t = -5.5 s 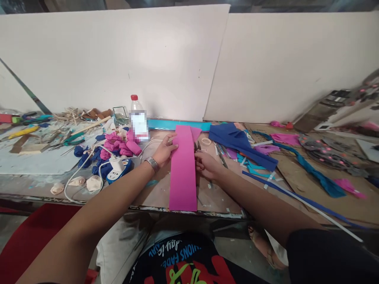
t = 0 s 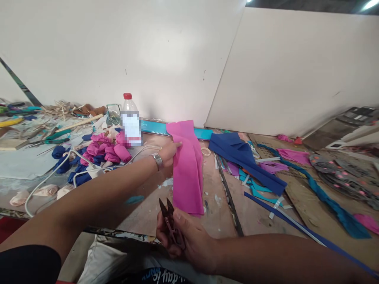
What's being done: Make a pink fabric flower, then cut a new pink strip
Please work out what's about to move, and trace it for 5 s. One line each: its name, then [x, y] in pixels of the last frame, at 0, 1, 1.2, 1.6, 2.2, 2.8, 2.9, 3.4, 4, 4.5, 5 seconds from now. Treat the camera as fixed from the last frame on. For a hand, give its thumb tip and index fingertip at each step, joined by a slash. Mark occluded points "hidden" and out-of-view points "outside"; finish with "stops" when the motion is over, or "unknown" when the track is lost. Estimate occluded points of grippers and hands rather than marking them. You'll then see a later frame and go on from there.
pink fabric sheet: [187, 163] [166, 150] [159, 154] [154, 152] [150, 154] [149, 153] [147, 152] [152, 153] [150, 153] [151, 153] [155, 154]
thread snips: [171, 223] [175, 198] [170, 201] [164, 204] [164, 210] [170, 203] [169, 203] [166, 206] [170, 203] stops
left hand: [186, 145]/[186, 145] [163, 151]/[160, 147] [157, 153]/[155, 149] [160, 171]/[161, 175] [144, 172]/[154, 167] [142, 170]/[147, 165] [146, 169]/[148, 167] [145, 176]/[151, 175] [149, 174]/[154, 172] [149, 174]/[156, 174] [151, 180]/[157, 178]
right hand: [177, 208]/[158, 226] [179, 186]/[165, 193] [170, 191]/[160, 201] [163, 195]/[156, 205] [163, 197]/[157, 210] [168, 193]/[165, 204] [167, 195]/[164, 206] [164, 203]/[161, 210] [169, 194]/[163, 204] [167, 199]/[166, 208] [169, 193]/[165, 203]

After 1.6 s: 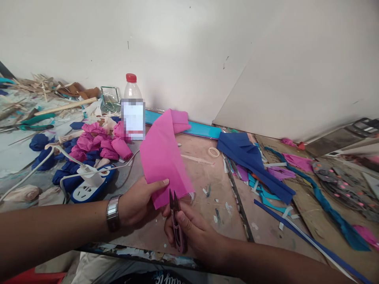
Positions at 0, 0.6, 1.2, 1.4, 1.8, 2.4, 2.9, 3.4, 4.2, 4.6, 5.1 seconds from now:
pink fabric sheet: [164, 155] [157, 155] [156, 153] [155, 152] [160, 154] [159, 154] [159, 154] [163, 155] stops
thread snips: [177, 220] [178, 228] [183, 219] [182, 218] [179, 222] [184, 219] [185, 220] [186, 219] [186, 214] [182, 211] [185, 214]
left hand: [173, 179]/[172, 183] [151, 177]/[161, 170] [148, 174]/[154, 168] [154, 175]/[156, 171] [154, 184]/[160, 181] [159, 182]/[163, 178] [158, 181]/[163, 179] [160, 188]/[165, 184] [158, 188]/[165, 182] stops
right hand: [178, 211]/[166, 218] [176, 213]/[167, 225] [181, 207]/[176, 218] [180, 208]/[174, 219] [178, 220]/[172, 224] [184, 210]/[175, 218] [182, 216]/[178, 223] [185, 208]/[176, 216] [183, 205]/[178, 216] [179, 218]/[179, 220] [182, 214]/[181, 220]

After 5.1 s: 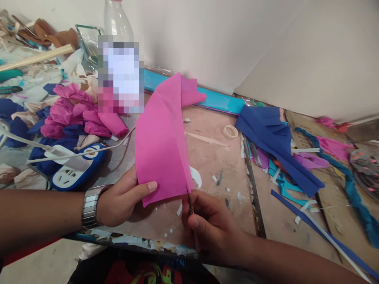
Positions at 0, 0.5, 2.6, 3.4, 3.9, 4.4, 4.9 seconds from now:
left hand: [157, 180]/[166, 169] [157, 180]/[168, 169] [157, 164]/[159, 174] unknown
right hand: [189, 217]/[186, 218] [192, 205]/[187, 214] [194, 201]/[178, 205] [195, 208]/[180, 212] [197, 212]/[182, 215] [192, 209]/[181, 212] [194, 206]/[181, 208]

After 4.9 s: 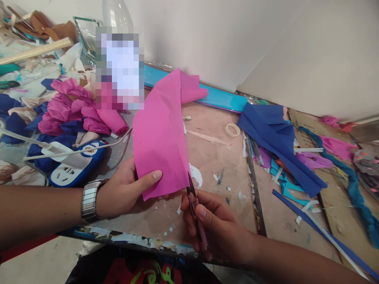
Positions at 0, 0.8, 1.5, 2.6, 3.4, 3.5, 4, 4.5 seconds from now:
pink fabric sheet: [162, 133] [163, 133] [164, 135] [164, 137] [163, 138] [163, 138] [165, 143] [166, 145]
thread snips: [196, 210] [197, 206] [196, 204] [195, 204] [195, 204] [195, 205] [194, 203] [200, 200]
left hand: [165, 172]/[165, 175] [164, 174]/[164, 175] [165, 179]/[165, 183] [165, 183]/[168, 183] [157, 156]/[164, 163] [156, 156]/[164, 163] [158, 168]/[162, 176] [164, 173]/[172, 179]
right hand: [195, 205]/[182, 207] [196, 202]/[182, 207] [196, 197]/[186, 210] [195, 198]/[184, 210] [197, 197]/[187, 220] [197, 198]/[184, 216] [197, 198]/[193, 225] [203, 199]/[193, 212]

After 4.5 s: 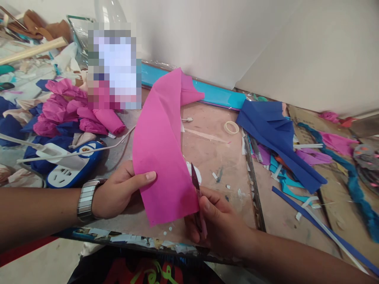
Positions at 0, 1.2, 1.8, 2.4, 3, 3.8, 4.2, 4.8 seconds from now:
pink fabric sheet: [162, 144] [168, 153] [168, 152] [166, 153] [167, 153] [167, 161] [167, 162] [171, 165]
thread snips: [198, 199] [202, 207] [204, 210] [205, 208] [202, 205] stops
left hand: [161, 173]/[169, 178] [163, 184]/[174, 191] [165, 181]/[175, 187] [164, 183]/[178, 188] [164, 184]/[177, 188] [163, 175]/[174, 188] [165, 178]/[173, 193] [159, 158]/[173, 175]
right hand: [201, 198]/[191, 211] [204, 210]/[190, 225] [206, 199]/[210, 257] [206, 198]/[202, 243] [202, 198]/[203, 245] [208, 202]/[196, 238] [204, 199]/[195, 239] [202, 199]/[191, 233]

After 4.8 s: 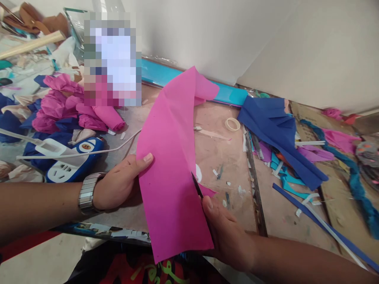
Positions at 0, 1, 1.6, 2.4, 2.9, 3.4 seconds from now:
pink fabric sheet: [172, 161] [176, 166] [179, 169] [178, 172] stops
left hand: [159, 154]/[173, 171] [159, 157]/[167, 184] [166, 170]/[166, 201] unknown
right hand: [202, 195]/[191, 228] [201, 195]/[187, 226] [207, 193]/[202, 241] [208, 196]/[202, 236] [206, 195]/[195, 225] [200, 195]/[194, 225]

